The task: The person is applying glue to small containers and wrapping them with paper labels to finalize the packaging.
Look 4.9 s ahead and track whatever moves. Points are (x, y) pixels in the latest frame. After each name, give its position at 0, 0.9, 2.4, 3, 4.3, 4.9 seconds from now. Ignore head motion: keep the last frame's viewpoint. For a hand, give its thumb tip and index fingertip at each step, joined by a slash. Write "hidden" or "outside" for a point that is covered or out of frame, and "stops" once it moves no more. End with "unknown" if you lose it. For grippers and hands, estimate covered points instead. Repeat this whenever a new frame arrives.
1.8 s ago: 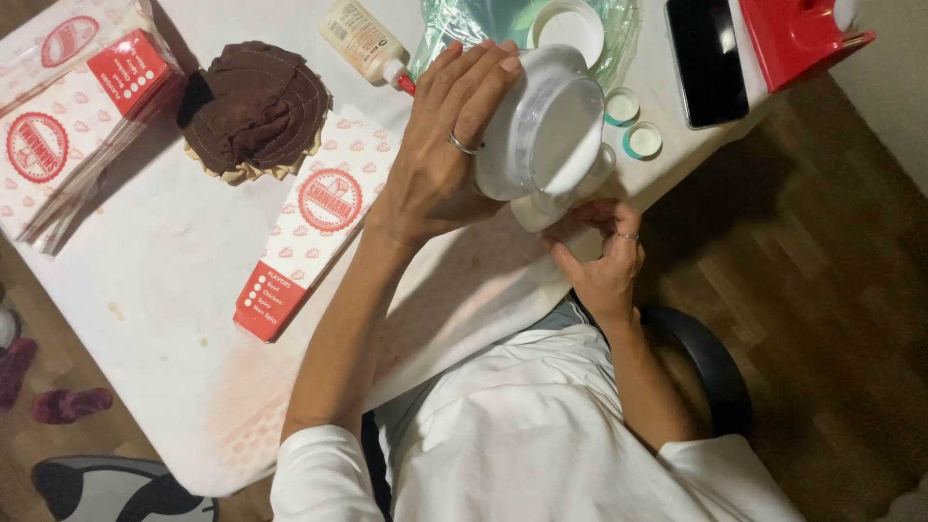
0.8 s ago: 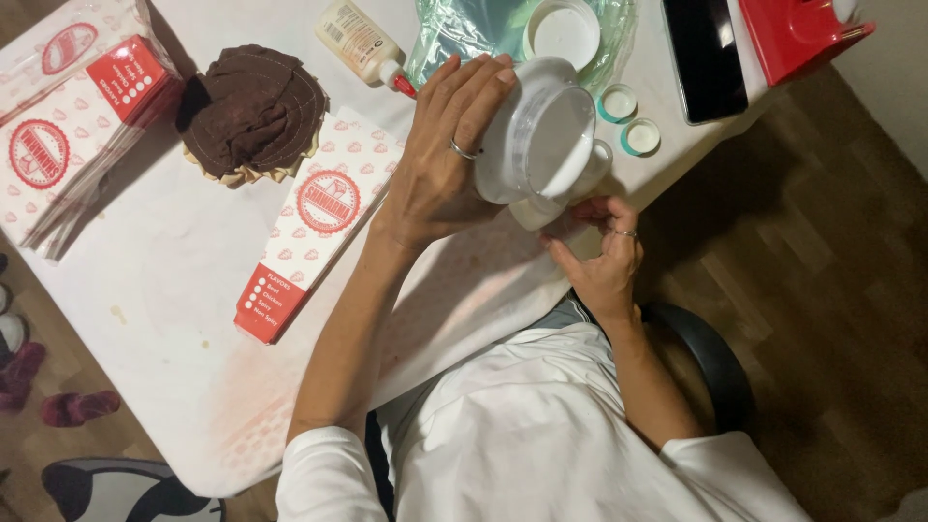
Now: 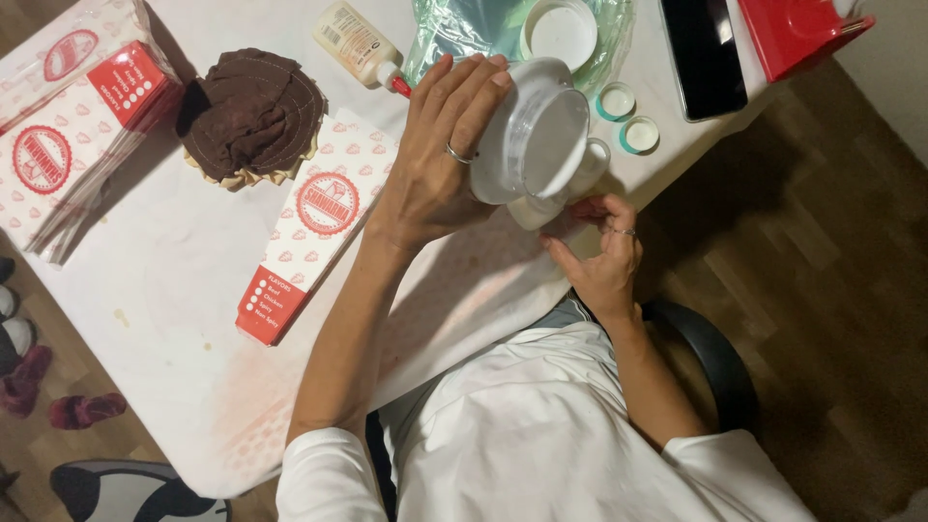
left hand: (527, 147)/(500, 82) (511, 133)/(504, 83) (526, 138)/(507, 85) (536, 149)/(501, 80) (543, 168)/(493, 79) (541, 166)/(489, 79)

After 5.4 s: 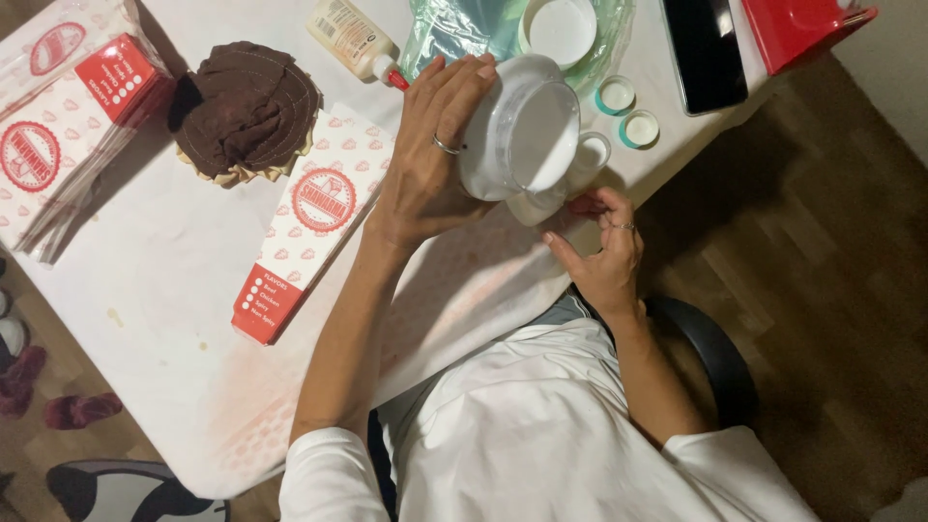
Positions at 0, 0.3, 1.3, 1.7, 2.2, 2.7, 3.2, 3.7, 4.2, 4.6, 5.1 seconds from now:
large white plastic glue jar: (508, 129) (507, 130) (514, 133) (515, 130) (514, 130) (513, 128) (512, 125) (512, 123) (506, 121) (501, 120) (486, 125)
left hand: (534, 167)/(484, 80) (529, 166)/(484, 80) (535, 155)/(499, 87) (520, 145)/(504, 82) (524, 141)/(501, 83) (522, 141)/(496, 84) (525, 144)/(490, 87) (528, 154)/(487, 85) (535, 164)/(466, 82) (521, 157)/(450, 81) (522, 166)/(434, 87)
right hand: (547, 234)/(591, 194) (549, 233)/(592, 192) (549, 228)/(587, 133) (551, 231)/(582, 140) (548, 235)/(577, 145) (543, 239)/(574, 149) (540, 244)/(566, 162) (540, 247)/(561, 168) (545, 245)/(563, 177) (539, 232)/(553, 184) (542, 220)/(551, 176)

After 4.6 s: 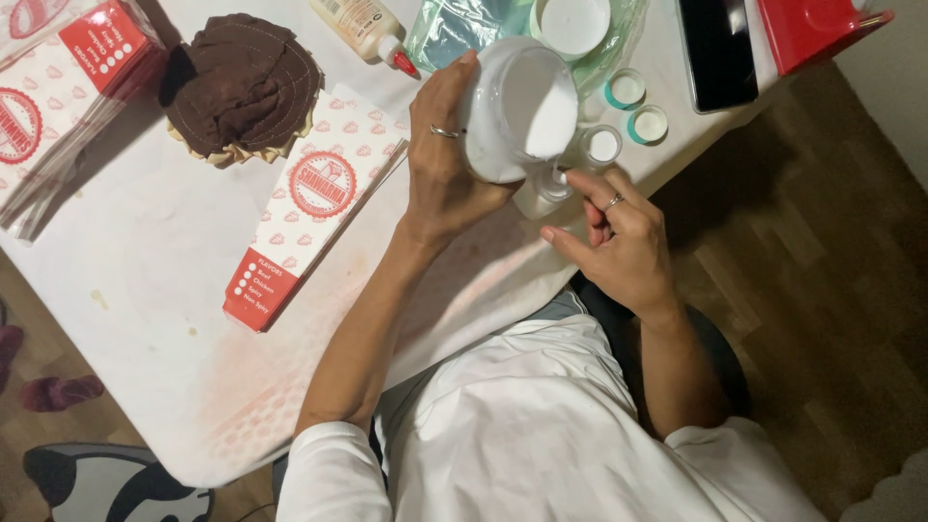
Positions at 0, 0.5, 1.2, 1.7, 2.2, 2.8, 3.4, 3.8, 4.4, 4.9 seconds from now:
large white plastic glue jar: (516, 110) (499, 116) (478, 118) stops
left hand: (533, 150)/(466, 67) (532, 159)/(447, 73) (504, 170)/(422, 74) (541, 237)/(525, 211) (572, 201)/(537, 159) (577, 203)/(535, 167) (567, 210)/(546, 160) (574, 212)/(541, 176) (579, 204)/(538, 169) (483, 185)/(392, 118)
right hand: (546, 228)/(564, 179) (550, 215)/(563, 170) (556, 211)/(563, 171) (563, 210)/(562, 171) (603, 198)/(575, 173) (604, 189)/(569, 164) (642, 180)/(586, 184) (614, 202)/(574, 179) (596, 202)/(581, 152) (520, 200)/(533, 113)

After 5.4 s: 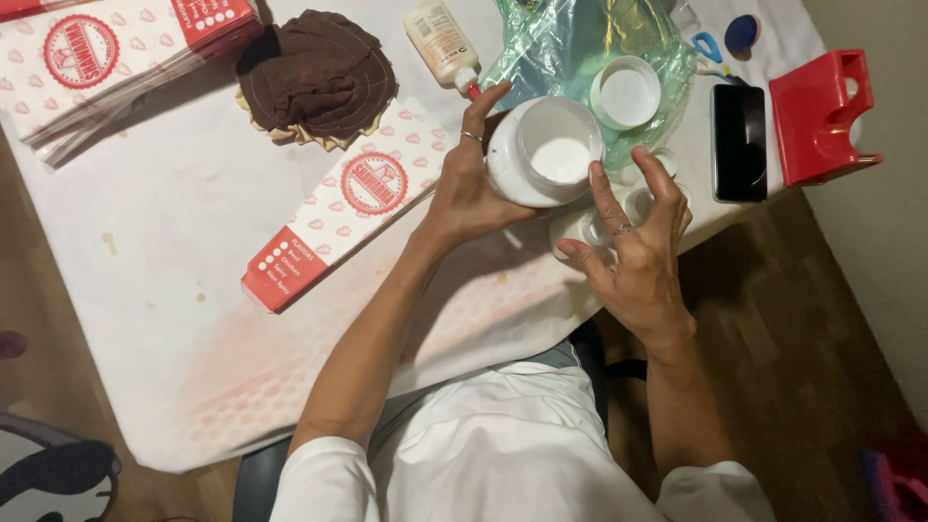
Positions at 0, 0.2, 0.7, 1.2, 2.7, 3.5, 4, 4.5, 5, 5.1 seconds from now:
brown cloth with cream trim: (318, 78) (318, 78) (318, 78) (318, 78) (318, 78) (318, 78) (307, 40) (411, 215) (504, 285) (512, 291)
left hand: (557, 204)/(503, 86) (559, 197)/(501, 85) (570, 204)/(499, 87) (575, 261)/(578, 238) (599, 250)/(574, 202) (484, 223)/(459, 177) (288, 63)/(284, 64) (396, 186)/(417, 195) (517, 239)/(505, 287) (528, 252)/(508, 300)
right hand: (555, 239)/(591, 170) (548, 239)/(584, 171) (602, 232)/(640, 169) (603, 263)/(618, 219) (649, 245)/(613, 224) (634, 241)/(689, 178) (406, 181)/(415, 97) (418, 258)/(421, 274) (493, 318)/(501, 331) (504, 335)/(504, 339)

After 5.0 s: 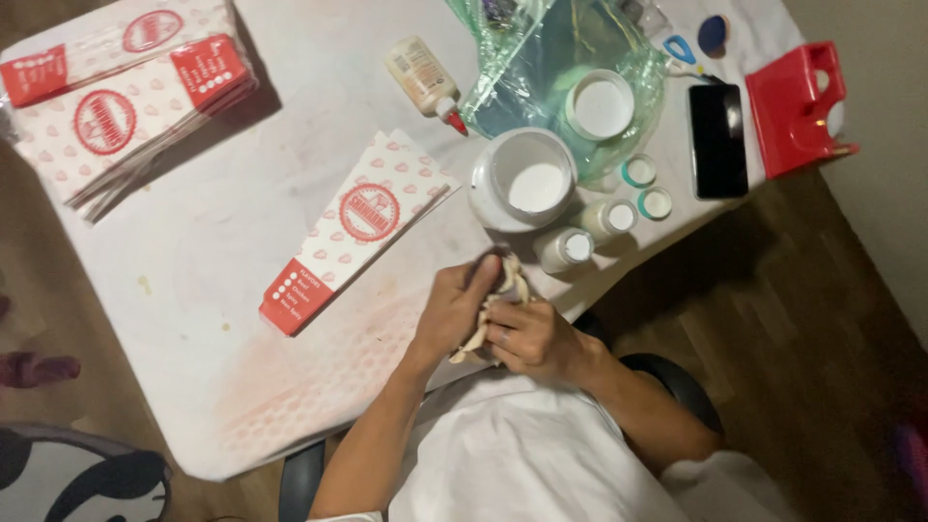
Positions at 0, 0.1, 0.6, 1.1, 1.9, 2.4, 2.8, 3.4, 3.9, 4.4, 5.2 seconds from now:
large white plastic glue jar: (522, 180) (522, 180) (522, 180) (522, 181) (520, 185) (518, 185) (518, 186) (555, 298) (567, 217) (585, 254) (613, 348)
white jar lid: (599, 104) (599, 104) (599, 104) (604, 79) (527, 175) (524, 178) (527, 178) (584, 266) (603, 212) (624, 240) (655, 368)
brown cloth with cream trim: (493, 297) (499, 303) (458, 258) (429, 261) stops
left hand: (501, 256)/(494, 299) (511, 267)/(497, 311) (464, 242)/(435, 218) (516, 232)/(475, 140) (541, 229)/(492, 137) (542, 229)/(492, 140) (538, 232)/(488, 143) (501, 331)/(565, 230) (566, 274)/(584, 125) (558, 311)/(573, 186) (557, 349)/(625, 228)
right hand: (481, 331)/(491, 341) (489, 348)/(491, 350) (601, 135)/(627, 63) (578, 111)/(616, 24) (552, 221)/(486, 159) (547, 218)/(480, 182) (521, 243)/(486, 163) (609, 380)/(509, 316) (580, 271)/(543, 216) (625, 326)/(565, 285) (671, 407)/(623, 396)

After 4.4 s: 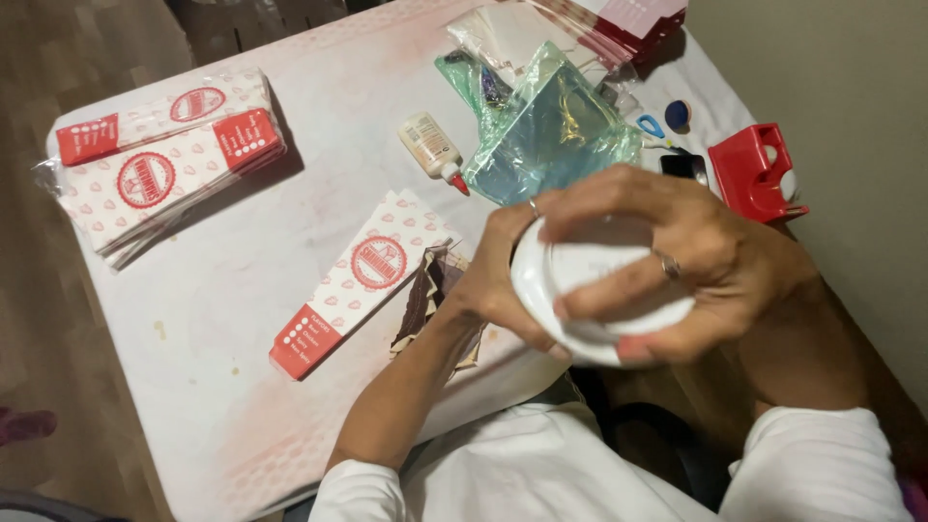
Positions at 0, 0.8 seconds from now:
large white plastic glue jar: (583, 293) (612, 373)
white jar lid: (615, 278) (651, 383)
left hand: (561, 342)/(570, 236) (561, 377)/(615, 271)
right hand: (620, 348)/(569, 315) (661, 409)/(622, 404)

